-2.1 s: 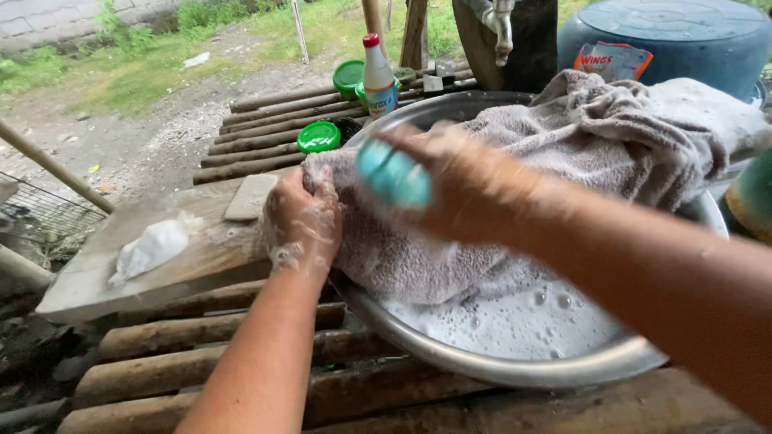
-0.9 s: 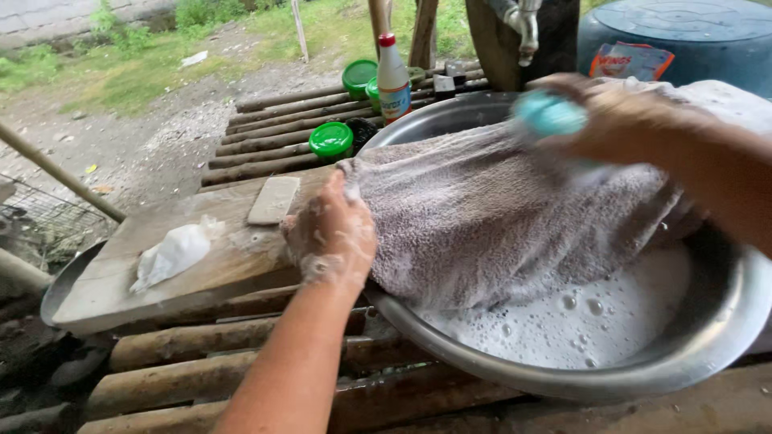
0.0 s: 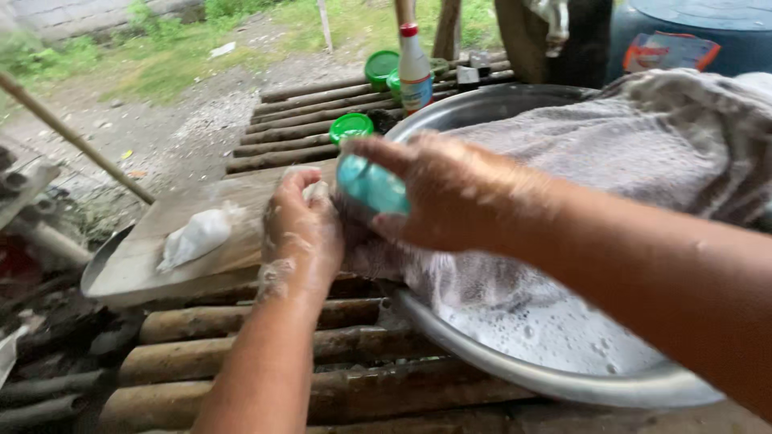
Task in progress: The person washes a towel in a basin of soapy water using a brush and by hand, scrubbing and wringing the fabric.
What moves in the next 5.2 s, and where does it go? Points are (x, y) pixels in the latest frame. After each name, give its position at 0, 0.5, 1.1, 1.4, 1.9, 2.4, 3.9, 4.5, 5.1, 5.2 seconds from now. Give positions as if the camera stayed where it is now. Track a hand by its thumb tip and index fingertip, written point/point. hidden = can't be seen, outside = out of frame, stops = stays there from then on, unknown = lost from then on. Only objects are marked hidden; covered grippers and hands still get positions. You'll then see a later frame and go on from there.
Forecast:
gray towel: (561, 169) (548, 168) (559, 188) (597, 194) (548, 199) (555, 190) (527, 184) (542, 191) (520, 187) (515, 180)
teal scrub brush: (374, 184) (382, 184) (670, 91) (703, 89) (612, 137) (615, 123) outside stops
left hand: (322, 184)/(317, 177) (310, 207)/(311, 204) (383, 99)/(398, 116) (428, 111)/(426, 131) (382, 175)/(350, 199) (386, 183)/(354, 188) (459, 180)/(420, 146) (444, 178)/(435, 147) (458, 177)/(454, 163) (449, 179)/(449, 154)
right hand: (407, 211)/(381, 155) (425, 217)/(385, 169) (639, 133)/(664, 48) (652, 130)/(689, 24) (549, 163)/(538, 139) (559, 179)/(542, 102) (538, 128)/(554, 94) (472, 173)/(474, 137) (532, 173)/(527, 131) (535, 164)/(538, 124)

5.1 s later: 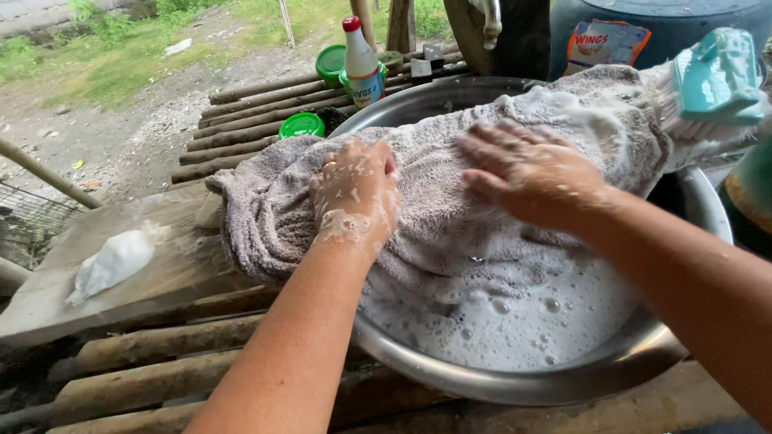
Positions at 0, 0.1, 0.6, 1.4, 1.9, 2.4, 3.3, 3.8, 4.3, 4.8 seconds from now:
gray towel: (452, 193) (448, 186) (448, 183) (445, 188) (433, 192) (454, 185) (476, 181) (457, 188) (476, 183) (454, 193)
teal scrub brush: (714, 87) (714, 87) (714, 87) (714, 87) (714, 87) (714, 87) (714, 87) (714, 87) (694, 61) (437, 137)
left hand: (389, 188)/(386, 173) (383, 189)/(381, 164) (381, 141)/(373, 156) (393, 165)/(388, 151) (373, 195)/(363, 166) (314, 233)/(272, 216) (335, 189)/(328, 148) (330, 185)/(272, 153) (380, 172)/(333, 139) (345, 206)/(316, 166)
right hand: (460, 179)/(456, 136) (463, 169)/(467, 128) (491, 134)/(498, 98) (468, 156)/(460, 119) (485, 223)/(504, 143) (552, 204)/(634, 159) (384, 189)/(379, 160) (471, 200)/(464, 168) (661, 94)/(730, 4) (462, 190)/(438, 118)

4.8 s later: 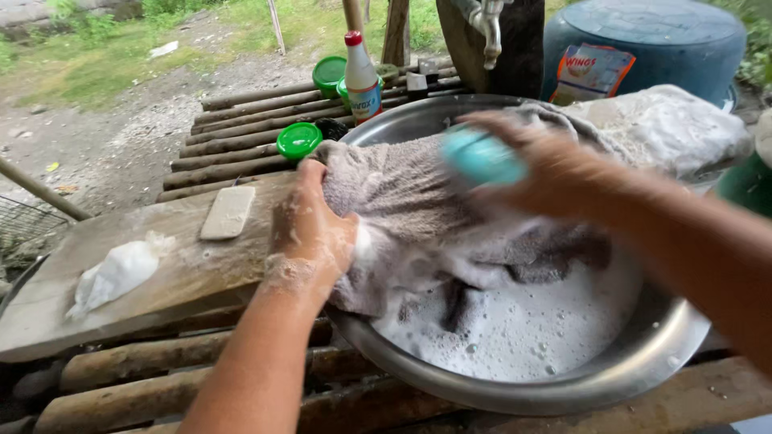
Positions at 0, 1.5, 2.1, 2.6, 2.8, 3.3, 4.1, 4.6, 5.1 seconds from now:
gray towel: (464, 205) (441, 211) (440, 209) (446, 200) (443, 202) (441, 202) (470, 191) (451, 222) (499, 202)
teal scrub brush: (482, 159) (430, 139) (484, 121) (512, 127) (447, 187) (477, 160) (642, 92) (481, 155) (533, 93)
left hand: (357, 215)/(329, 174) (329, 214)/(337, 138) (334, 213)/(339, 148) (336, 212)/(340, 158) (333, 214)/(339, 164) (329, 215)/(334, 174) (339, 205)/(295, 164) (348, 198)/(311, 182) (356, 171)/(327, 167)
right hand: (473, 203)/(450, 133) (458, 181)/(456, 100) (483, 158)/(500, 80) (532, 179)/(536, 100) (501, 234)/(489, 158) (511, 201)/(506, 124) (613, 110)/(633, 90) (499, 151)/(506, 146) (519, 102)/(526, 65)

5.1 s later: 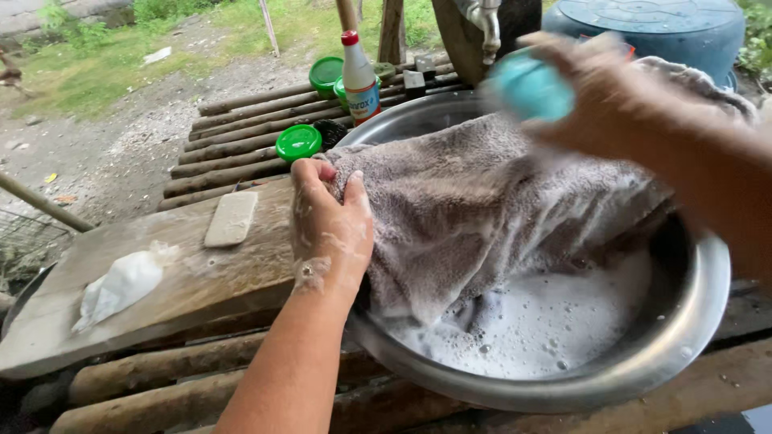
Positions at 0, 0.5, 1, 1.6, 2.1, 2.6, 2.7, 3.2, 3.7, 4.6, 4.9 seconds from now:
gray towel: (501, 199) (480, 201) (478, 199) (506, 148) (505, 196) (514, 170) (496, 180) (454, 185) (450, 180) (487, 179) (472, 212)
teal scrub brush: (532, 90) (537, 103) (519, 97) (440, 201) (624, 116) (382, 186) (328, 240) (321, 242) (347, 238) (388, 226) (573, 139)
left hand: (357, 175)/(327, 173) (339, 203)/(335, 189) (344, 205)/(339, 185) (341, 200)/(340, 184) (348, 192)/(345, 194) (285, 234)/(259, 211) (277, 252)/(248, 218) (281, 250)/(269, 246) (278, 255)/(279, 247) stops
right hand: (516, 99)/(522, 61) (537, 153)/(522, 85) (496, 153)/(477, 79) (482, 232)/(451, 157) (616, 147)/(639, 66) (384, 193)/(374, 158) (356, 277)/(327, 191) (363, 263)/(327, 192) (385, 268)/(364, 190) (435, 237)/(416, 158) (539, 174)/(534, 95)

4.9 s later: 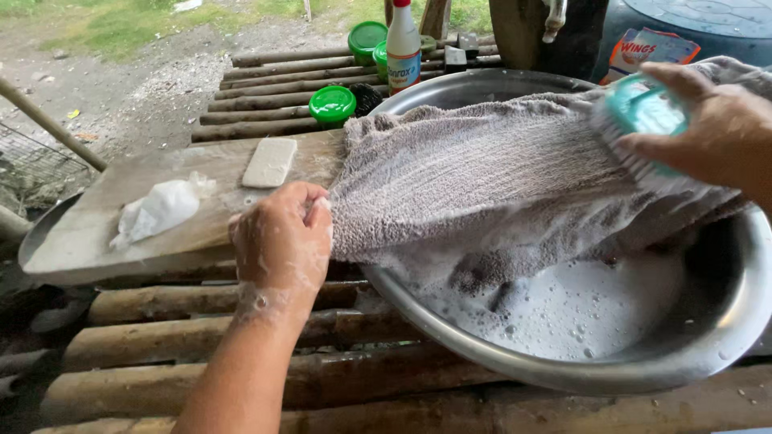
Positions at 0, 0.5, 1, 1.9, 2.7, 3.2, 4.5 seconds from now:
gray towel: (525, 181) (538, 184) (512, 189) (572, 171) (538, 184) (560, 187) (606, 152)
teal scrub brush: (644, 118) (646, 102) (570, 83) (652, 97) (657, 103) (700, 108) (509, 171)
left hand: (324, 202)/(324, 198) (328, 203)/(326, 201) (323, 203)/(323, 199) (468, 169)/(413, 158) (348, 195)/(331, 174) (373, 160)/(358, 159) (405, 185)/(378, 201)
right hand: (600, 151)/(608, 67) (611, 134)/(619, 55) (538, 129)/(541, 52) (642, 143)/(663, 49) (627, 147)/(625, 67) (676, 144)/(689, 62) (540, 196)/(522, 133)

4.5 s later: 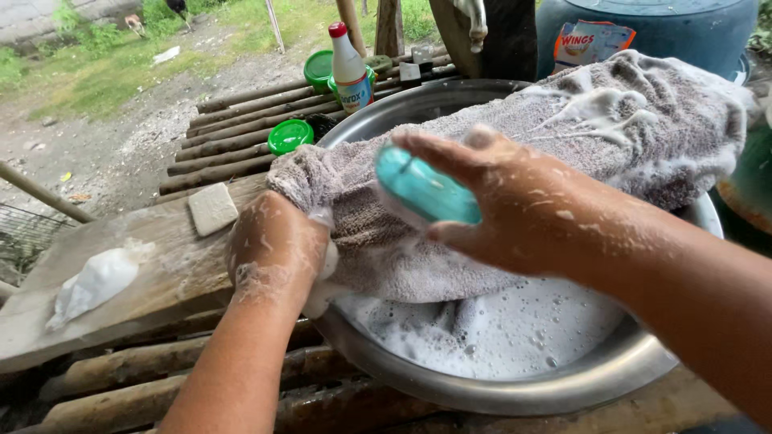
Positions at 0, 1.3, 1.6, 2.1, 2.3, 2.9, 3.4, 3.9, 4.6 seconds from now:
gray towel: (519, 157) (475, 176) (461, 185) (471, 192) (465, 181) (490, 156) (475, 163) (466, 182) (482, 175)
teal scrub brush: (425, 188) (546, 44) (470, 153) (450, 154) (497, 108) (417, 196) (397, 189) (586, 105) (595, 50)
left hand: (328, 213)/(305, 232) (374, 178)/(369, 191) (332, 194)/(303, 193) (339, 204)/(312, 203) (340, 204)/(313, 206) (341, 202)/(316, 208) (340, 203)/(317, 212) (343, 199)/(320, 212) (322, 163)/(313, 172)
right hand: (458, 209)/(431, 149) (544, 146)/(513, 76) (476, 203)/(443, 134) (448, 204)/(411, 124) (531, 164)/(497, 137) (462, 225)/(432, 142) (476, 120)/(468, 101) (599, 78)/(613, 57) (577, 73)/(605, 9)

